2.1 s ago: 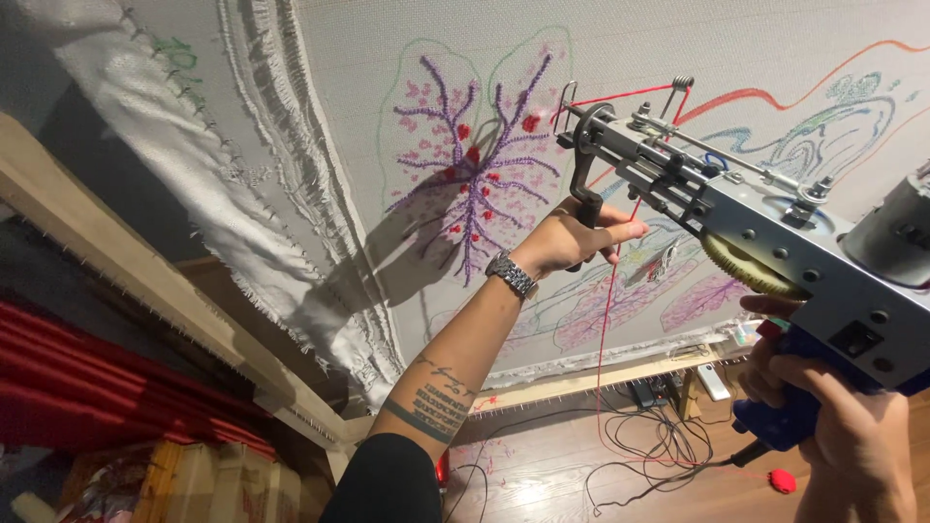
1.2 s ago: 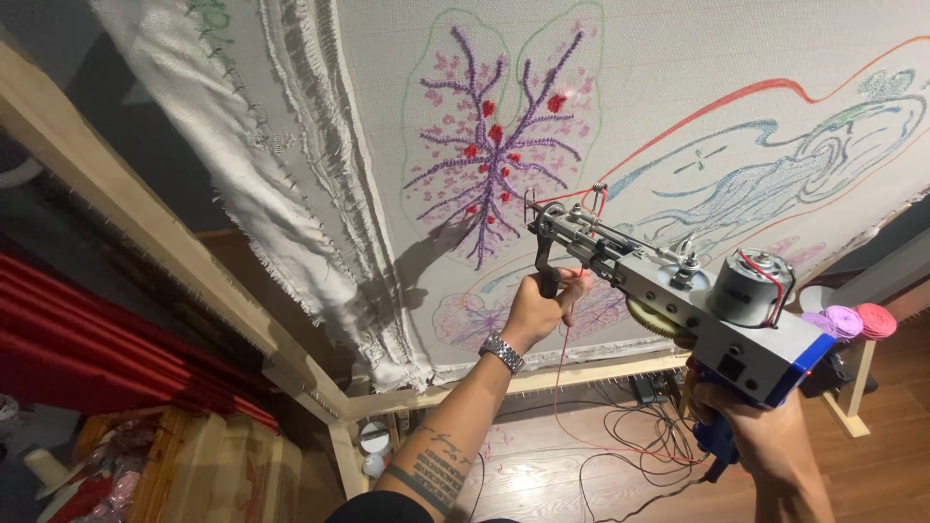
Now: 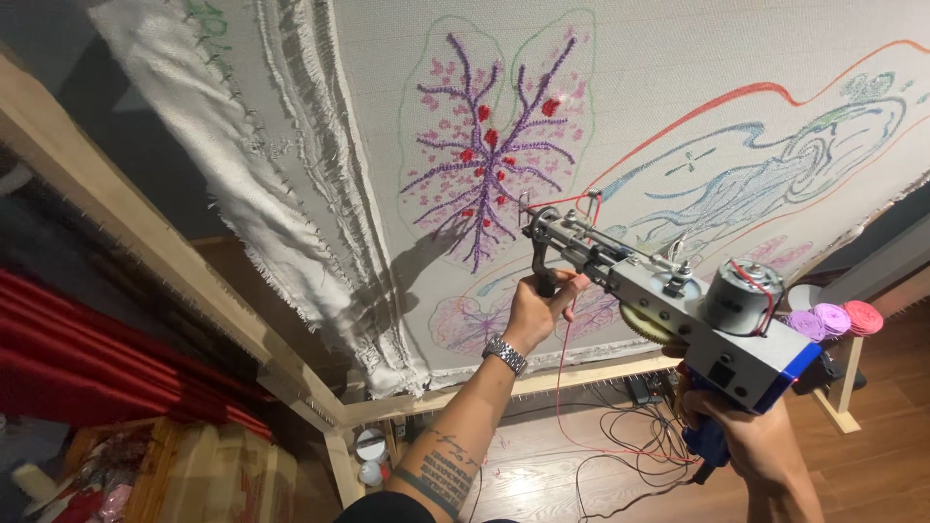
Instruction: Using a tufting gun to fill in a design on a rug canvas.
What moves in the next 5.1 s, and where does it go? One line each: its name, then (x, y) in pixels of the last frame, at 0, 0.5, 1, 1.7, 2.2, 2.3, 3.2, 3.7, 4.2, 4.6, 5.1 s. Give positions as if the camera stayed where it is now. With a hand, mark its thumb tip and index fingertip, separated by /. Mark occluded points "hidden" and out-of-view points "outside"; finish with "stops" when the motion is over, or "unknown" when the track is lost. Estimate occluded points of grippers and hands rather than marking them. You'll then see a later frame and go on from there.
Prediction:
silver and blue tufting gun: (680, 314) (638, 332) (636, 327) (598, 297) (582, 289) (576, 284) (535, 275) (546, 279) (551, 275) (565, 268) (617, 278)
left hand: (580, 284)/(573, 285) (545, 307)/(547, 304) (537, 301)/(536, 294) (521, 271)/(515, 266) (511, 265)/(504, 260) (507, 262)/(502, 257) (455, 237)/(446, 251) (459, 238)/(443, 259) (458, 240)/(444, 259) (469, 233)/(456, 251) (525, 256)/(524, 253)
right hand: (694, 401)/(695, 362) (655, 406)/(650, 389) (649, 396)/(645, 398) (608, 385)/(600, 355) (581, 375)/(571, 344) (572, 370)/(561, 341) (503, 340)/(499, 318) (512, 349)/(507, 325) (519, 343)/(513, 321) (531, 340)/(525, 316) (602, 361)/(586, 333)

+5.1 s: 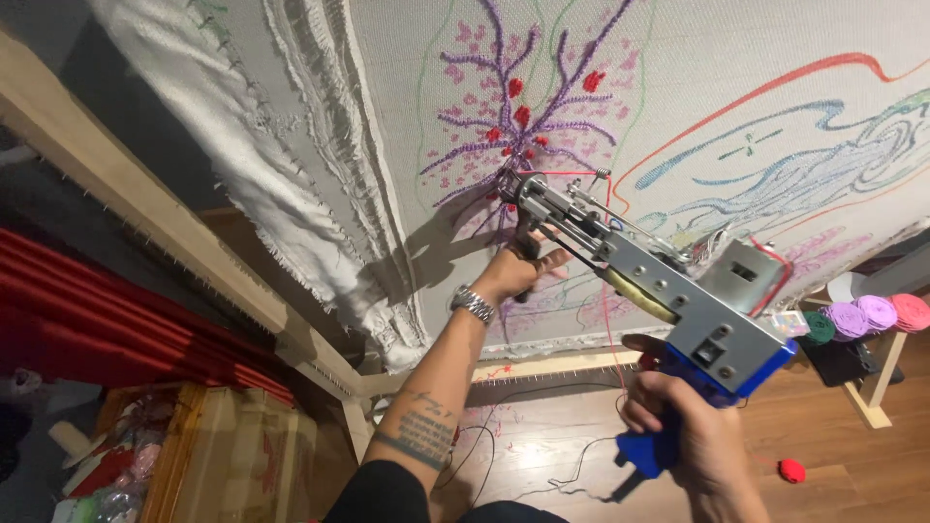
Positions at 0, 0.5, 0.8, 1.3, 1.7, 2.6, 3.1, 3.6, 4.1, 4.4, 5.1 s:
silver and blue tufting gun: (668, 288) (744, 307) (776, 308) (717, 308) (721, 317) (731, 320) (735, 322) (738, 329) (748, 334) stops
left hand: (563, 255)/(561, 249) (630, 276)/(643, 274) (645, 266)/(655, 265) (605, 281)/(615, 284) (609, 297)/(613, 299) (612, 308)/(620, 301) (618, 312)/(624, 309) (614, 312)/(615, 298) (629, 306)/(622, 292) (629, 308)/(625, 298) (630, 311)/(616, 295)
right hand: (649, 382)/(631, 349) (737, 413)/(723, 384) (762, 414)/(748, 378) (712, 407)/(701, 371) (725, 410)/(705, 371) (753, 418)/(722, 383) (758, 421)/(725, 386) (767, 429)/(746, 397) (772, 434)/(763, 398) (773, 434)/(762, 399) (777, 437)/(776, 402)

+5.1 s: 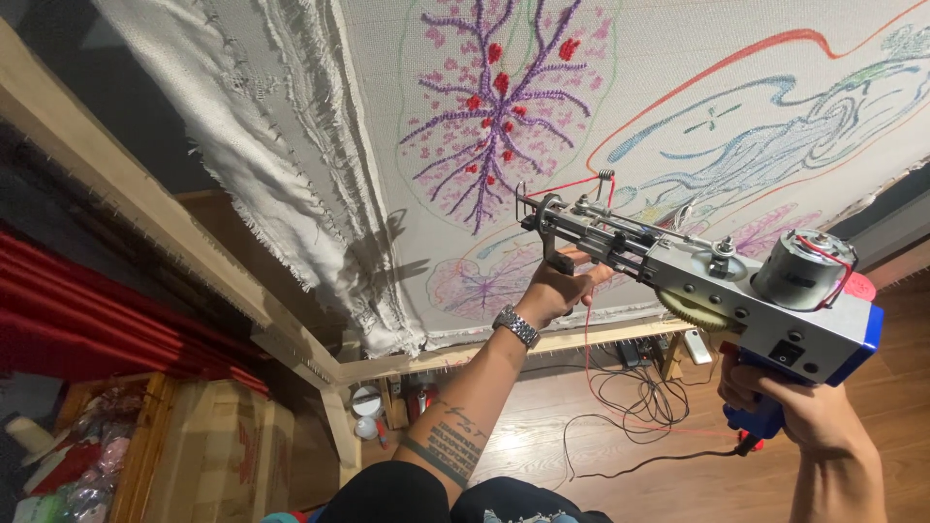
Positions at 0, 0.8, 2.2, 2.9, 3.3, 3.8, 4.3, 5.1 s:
silver and blue tufting gun: (719, 292) (689, 310) (632, 287) (605, 271) (603, 268) (580, 245) (558, 250) (571, 249)
left hand: (607, 274)/(593, 261) (592, 273)/(586, 273) (462, 165)/(486, 120) (463, 166)/(488, 126) (463, 166)/(488, 125) (488, 221)/(484, 226) (446, 208)/(437, 227) (464, 214)/(460, 224)
right hand: (741, 384)/(742, 352) (731, 397)/(739, 354) (621, 368)/(615, 335) (591, 352)/(580, 317) (590, 350)/(578, 313) (551, 325)/(544, 294) (526, 327)/(523, 301) (556, 329)/(555, 303)

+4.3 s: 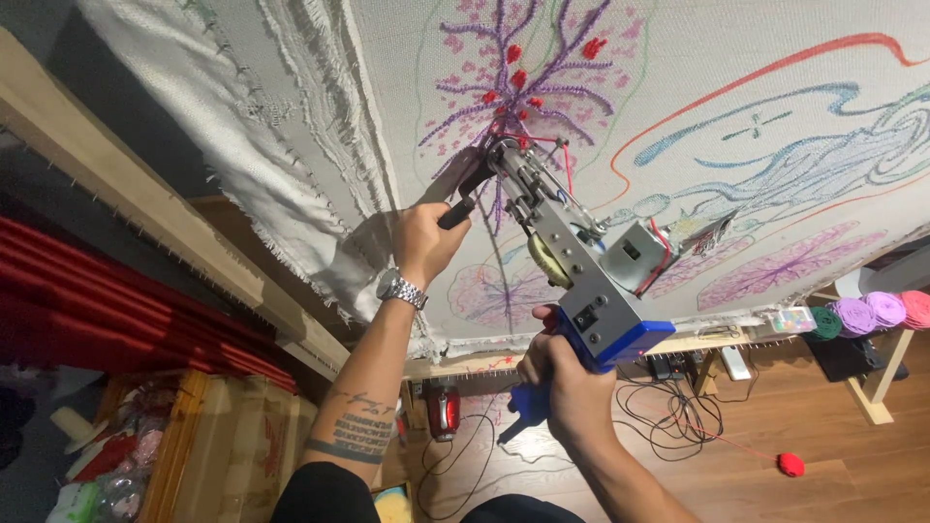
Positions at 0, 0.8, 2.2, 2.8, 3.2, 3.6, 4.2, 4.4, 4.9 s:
silver and blue tufting gun: (578, 264) (593, 264) (673, 277) (653, 268) (632, 256) (572, 263) (572, 251) (579, 251) (630, 264)
left hand: (466, 217)/(456, 236) (484, 222)/(480, 232) (579, 258)/(583, 263) (565, 253)/(568, 256) (553, 232)/(557, 236) (502, 210)/(486, 230) (495, 194)/(473, 208) (503, 193)/(478, 208) (534, 222)/(521, 230)
right hand: (541, 344)/(539, 317) (573, 347)/(573, 320) (667, 374)/(650, 329) (644, 361)/(626, 318) (614, 348)/(602, 308) (538, 345)/(534, 312) (532, 326)/(531, 299) (540, 324)/(539, 296) (603, 350)/(596, 312)

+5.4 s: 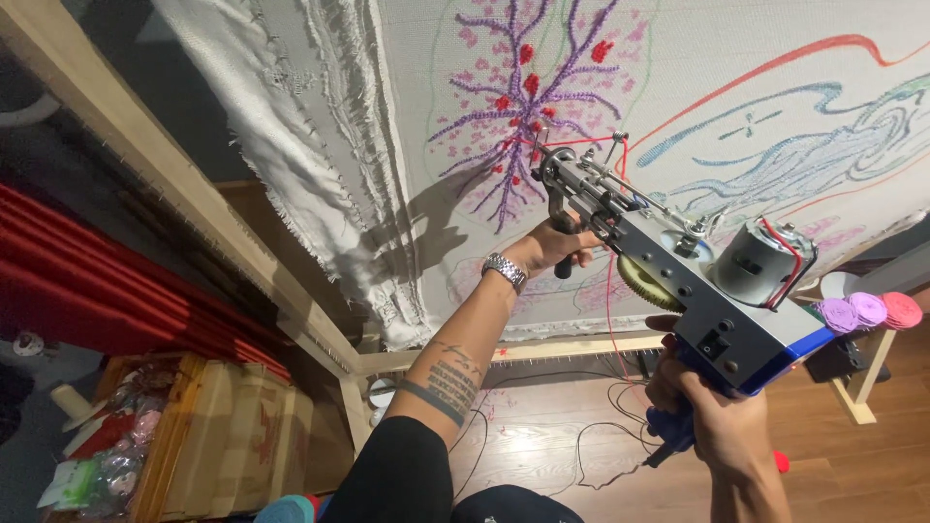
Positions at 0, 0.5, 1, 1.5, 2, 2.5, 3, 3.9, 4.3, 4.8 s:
silver and blue tufting gun: (686, 283) (726, 281) (675, 280) (662, 273) (603, 253) (600, 262) (599, 258) (689, 291) (706, 300) (616, 282)
left hand: (601, 241)/(594, 244) (621, 240)/(615, 242) (587, 248)/(582, 254) (583, 253)/(580, 258) (543, 223)/(543, 221) (517, 217)/(512, 217) (518, 216)/(513, 216) (600, 245)/(596, 251) (611, 248)/(614, 243) (537, 275)/(531, 292)
right hand: (676, 371)/(669, 335) (699, 377)/(692, 329) (662, 368)/(648, 327) (650, 358)/(638, 319) (602, 337)/(601, 305) (566, 328)/(557, 299) (563, 326)/(559, 298) (672, 378)/(658, 339) (693, 389)/(682, 341) (678, 374)/(679, 358)

